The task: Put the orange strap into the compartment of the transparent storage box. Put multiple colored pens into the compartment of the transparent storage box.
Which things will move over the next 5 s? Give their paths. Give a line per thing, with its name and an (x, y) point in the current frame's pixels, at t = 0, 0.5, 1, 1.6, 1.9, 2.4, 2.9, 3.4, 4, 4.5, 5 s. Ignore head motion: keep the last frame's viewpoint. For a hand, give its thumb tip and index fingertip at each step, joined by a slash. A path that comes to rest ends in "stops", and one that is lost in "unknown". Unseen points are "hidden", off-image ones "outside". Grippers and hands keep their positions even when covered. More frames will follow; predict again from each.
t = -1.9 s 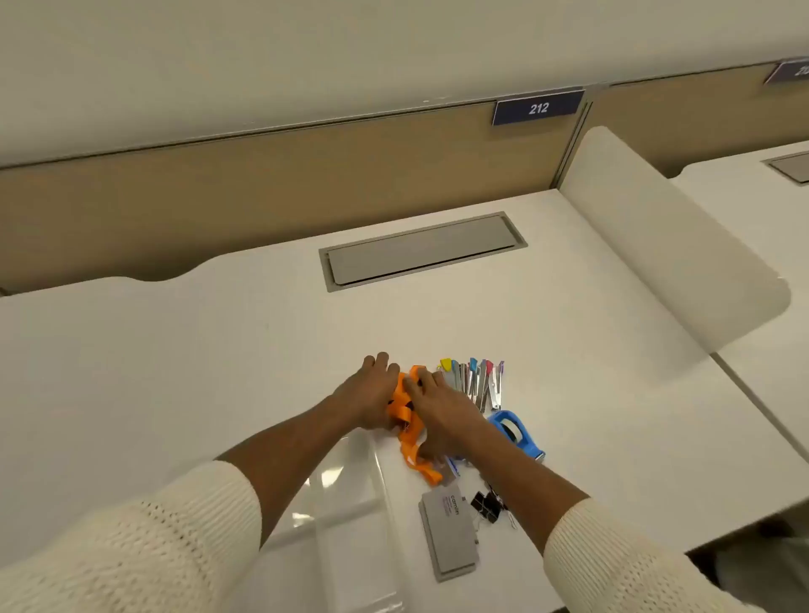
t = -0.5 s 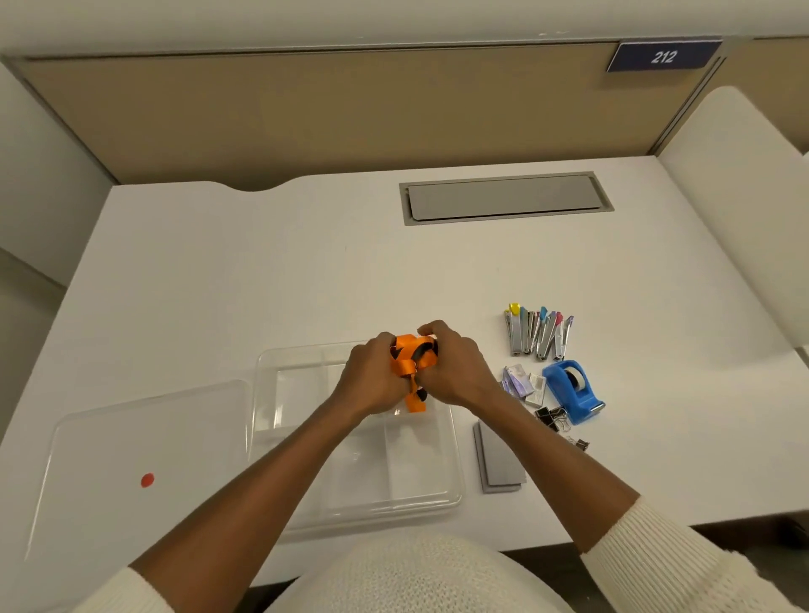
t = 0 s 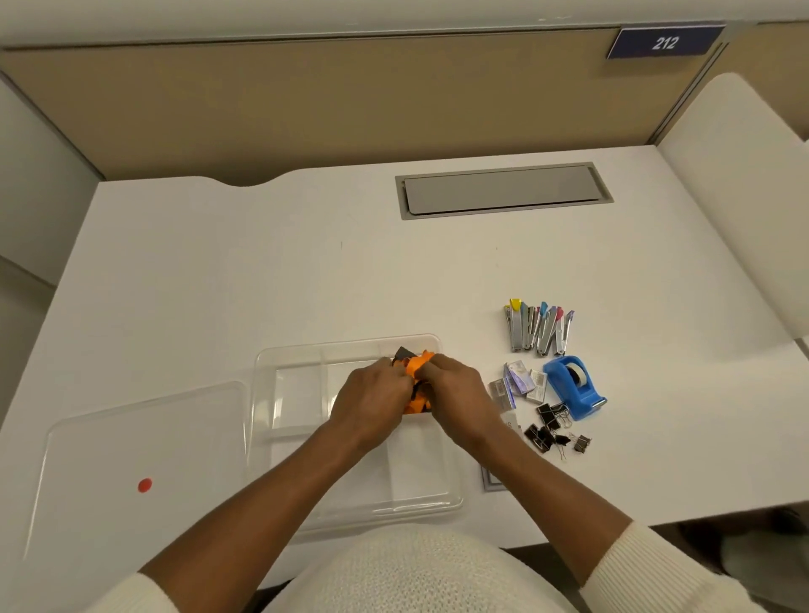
bunch of yellow and blue capped pens: (523, 325) (523, 325) (523, 325) (523, 325) (529, 319) (534, 311) (527, 300) (453, 345) hidden hidden hidden
bunch of pink and purple capped pens: (556, 330) (556, 330) (556, 330) (556, 330) (563, 331) (557, 321) (559, 321) (520, 335) (490, 440) (491, 461) (466, 464)
left hand: (399, 390)/(404, 387) (411, 387)/(410, 372) (407, 392)/(412, 386) (506, 341)/(484, 334) (542, 337)/(510, 310) (539, 337)/(510, 302) (525, 322)/(515, 308) (462, 370)/(440, 356) (428, 474)/(424, 411) (427, 482)/(429, 434) (403, 485)/(392, 434)
right hand: (425, 387)/(415, 379) (442, 373)/(437, 367) (422, 390)/(418, 381) (560, 322)/(578, 317) (549, 329)/(580, 322) (542, 328)/(559, 309) (544, 320)/(563, 306) (512, 342)/(522, 314) (475, 444)/(492, 408) (477, 468)/(494, 427) (450, 479)/(469, 434)

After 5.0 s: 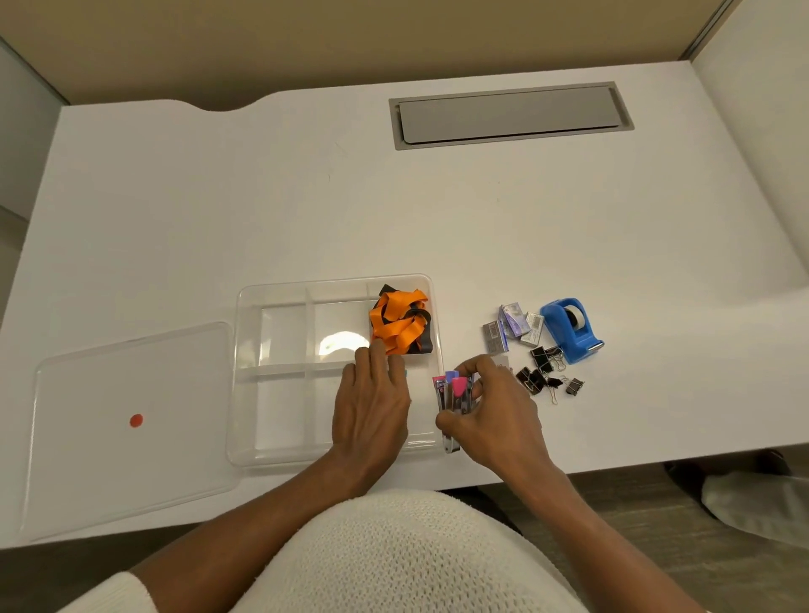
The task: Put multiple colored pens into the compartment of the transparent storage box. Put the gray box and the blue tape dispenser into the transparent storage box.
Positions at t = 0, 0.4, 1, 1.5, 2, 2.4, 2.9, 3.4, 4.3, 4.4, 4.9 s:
bunch of pink and purple capped pens: (453, 404) (417, 385) (406, 389) (412, 399) (406, 399) (416, 413) stops
gray box: (493, 392) (493, 392) (493, 392) (493, 392) (493, 392) (493, 392) (510, 403) (515, 405) (353, 360) (339, 357) (277, 326)
blue tape dispenser: (571, 330) (571, 330) (571, 330) (571, 330) (571, 330) (571, 330) (571, 330) (572, 318) (430, 321) (379, 345) (344, 322)
left hand: (391, 424)/(381, 375) (411, 403)/(363, 342) (390, 413)/(366, 350) (388, 418)/(370, 352) (388, 418)/(369, 352) (430, 432)/(410, 355) (503, 435)/(491, 361) (502, 441)/(502, 379) (378, 398)/(335, 318) (358, 393)/(312, 316) (289, 363)/(254, 287)
right hand: (436, 418)/(457, 375) (391, 405)/(422, 362) (394, 404)/(426, 359) (403, 394)/(424, 373) (395, 396)/(406, 372) (502, 391)/(504, 385) (567, 337)/(605, 311) (564, 332)/(587, 301) (428, 326)/(453, 276) (373, 352)/(387, 305) (333, 325)/(353, 292)

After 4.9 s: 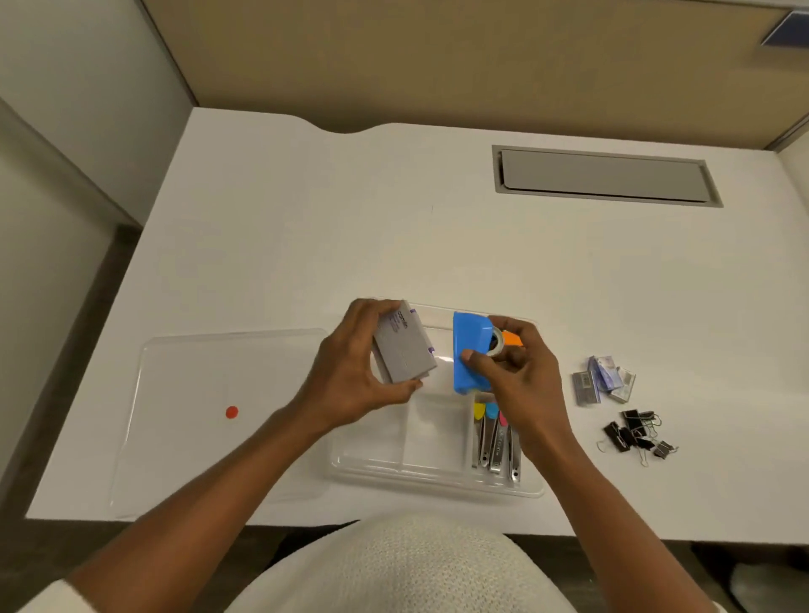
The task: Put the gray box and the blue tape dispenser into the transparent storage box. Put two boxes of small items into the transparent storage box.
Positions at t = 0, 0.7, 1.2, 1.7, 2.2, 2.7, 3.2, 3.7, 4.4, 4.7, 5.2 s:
gray box: (403, 344) (396, 353) (404, 354) (384, 341) (380, 349) stops
blue tape dispenser: (475, 351) (439, 345) (439, 355) (441, 356) stops
small white staple boxes: (585, 388) (585, 388) (585, 388) (585, 388) (585, 388) (593, 383) (601, 378) (560, 387) (484, 403) (379, 427) (365, 432)
small purple and white staple boxes: (605, 374) (605, 374) (605, 374) (605, 374) (605, 374) (605, 374) (624, 373) (624, 375) (561, 390) (459, 418) (427, 417)
left hand: (423, 383)/(400, 305) (388, 383)/(397, 329) (401, 390)/(396, 339) (402, 399)/(393, 354) (481, 389)/(458, 362) (605, 415)/(599, 368) (585, 380)/(590, 361) (599, 382)/(618, 351) (503, 421)/(497, 375) (388, 455)/(390, 413) (346, 446)/(365, 417)
right hand: (466, 353)/(488, 324) (424, 350)/(454, 322) (448, 367)/(456, 338) (447, 384)/(457, 337) (529, 372)/(530, 345) (626, 403)/(624, 347) (624, 390)/(629, 355) (624, 389)/(628, 364) (558, 404)/(560, 369) (442, 437)/(448, 390) (405, 434)/(425, 389)

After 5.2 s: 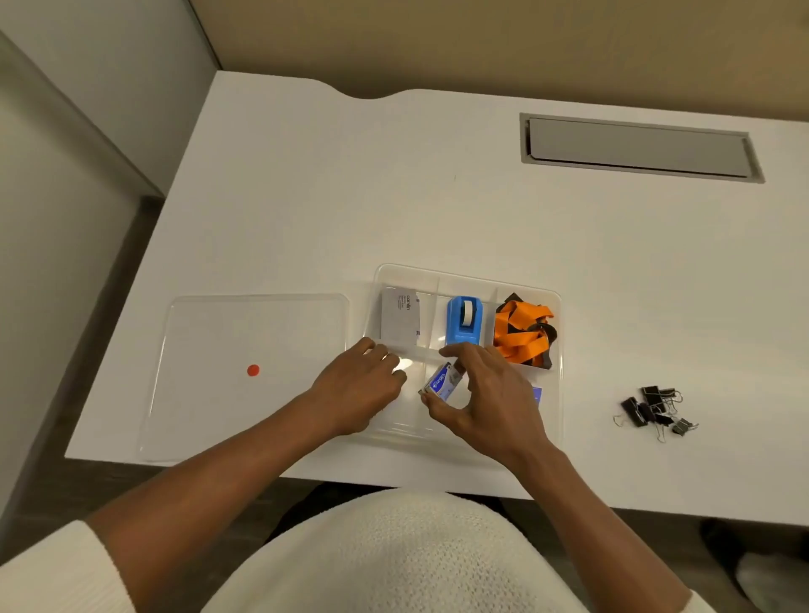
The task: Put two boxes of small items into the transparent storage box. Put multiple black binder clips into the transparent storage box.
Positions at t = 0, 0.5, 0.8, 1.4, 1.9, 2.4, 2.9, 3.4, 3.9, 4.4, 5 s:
small purple and white staple boxes: (444, 380) (410, 381) (388, 401) (387, 394) (386, 405) stops
bunch of black binder clips: (636, 411) (636, 411) (636, 411) (636, 411) (636, 411) (636, 411) (636, 411) (636, 411) (654, 415) (657, 410) (659, 388)
bunch of black binder clips: (662, 407) (662, 407) (662, 407) (662, 407) (662, 407) (662, 407) (662, 407) (662, 407) (683, 407) (686, 402) (712, 389)
left hand: (362, 406)/(382, 380) (368, 361)/(354, 339) (356, 378)/(345, 372) (351, 379)/(348, 381) (354, 380)/(349, 381) (353, 379)/(338, 382) (541, 383)/(525, 363) (654, 436)/(653, 387) (659, 425)/(653, 395) (645, 415)/(655, 398) (671, 389)/(667, 379)
right hand: (422, 394)/(443, 352) (397, 403)/(408, 358) (390, 416)/(394, 380) (391, 400)/(383, 357) (386, 409)/(372, 375) (396, 402)/(387, 365) (595, 391)/(606, 355) (663, 442)/(674, 374) (675, 424)/(673, 387) (675, 416)/(677, 384) (692, 401)/(701, 375)

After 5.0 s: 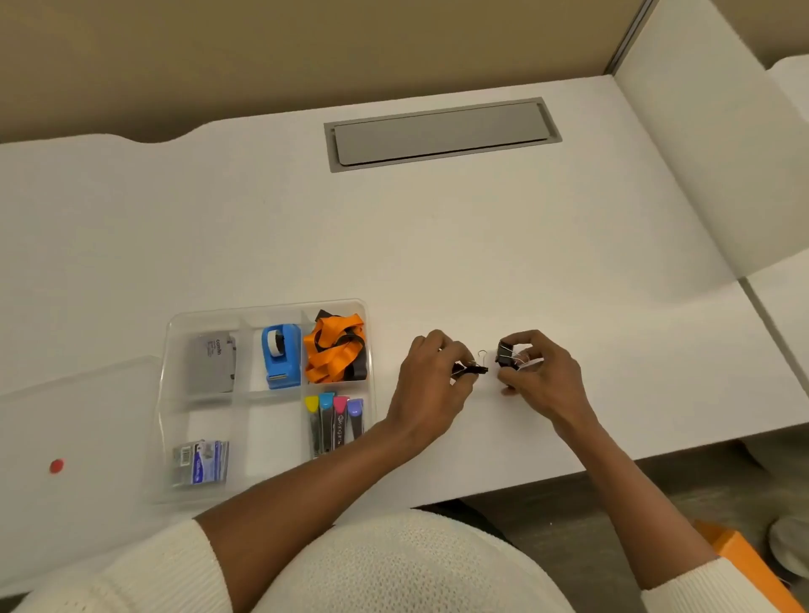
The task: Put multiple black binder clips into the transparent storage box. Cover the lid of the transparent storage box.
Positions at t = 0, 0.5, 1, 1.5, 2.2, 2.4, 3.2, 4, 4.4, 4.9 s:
bunch of black binder clips: (468, 369) (280, 415) (283, 440) (270, 448) stops
bunch of black binder clips: (512, 358) (361, 374) (268, 405) (256, 423) (256, 415) (269, 418) stops
transparent lid with red dot: (57, 466) (57, 466) (57, 466) (57, 466) (57, 466) (57, 466) (67, 463) outside (14, 405) (193, 381)
left hand: (472, 369)/(468, 360) (288, 418)/(280, 402) (279, 451)/(276, 433) (225, 470)/(219, 455) (248, 491)/(239, 467) (220, 486)/(213, 469) outside outside outside (121, 392)/(43, 387)
right hand: (503, 373)/(502, 346) (349, 403)/(347, 359) (249, 432)/(247, 386) (252, 446)/(243, 402) (274, 456)/(259, 423) (223, 452)/(217, 421) (65, 488)/(113, 413) outside/(14, 357) outside/(86, 331) (185, 362)/(252, 305)

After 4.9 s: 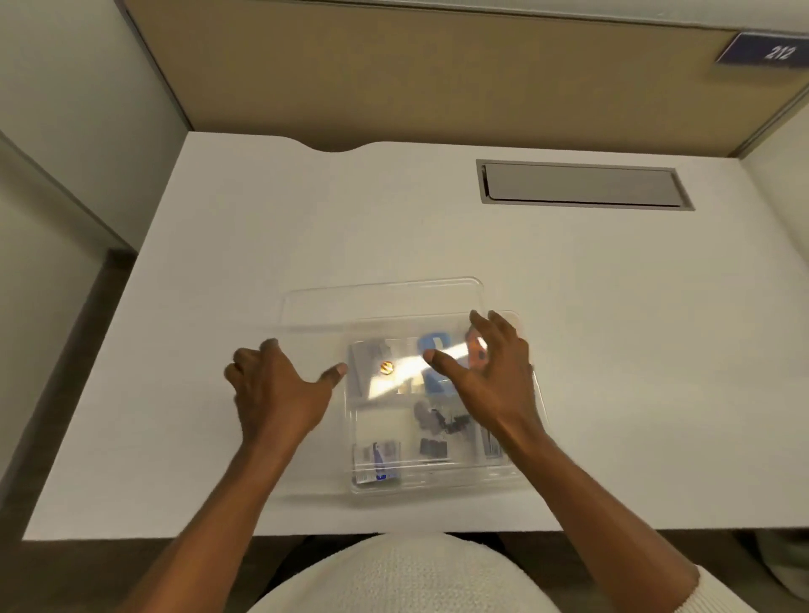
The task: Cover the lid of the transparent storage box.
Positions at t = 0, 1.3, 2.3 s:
transparent lid with red dot: (386, 368) (445, 389) (445, 386)
left hand: (341, 365)/(269, 347) (404, 397)/(346, 358) (414, 393)/(373, 328)
right hand: (428, 348)/(471, 309) (484, 395)/(520, 345) (475, 399)/(519, 343)

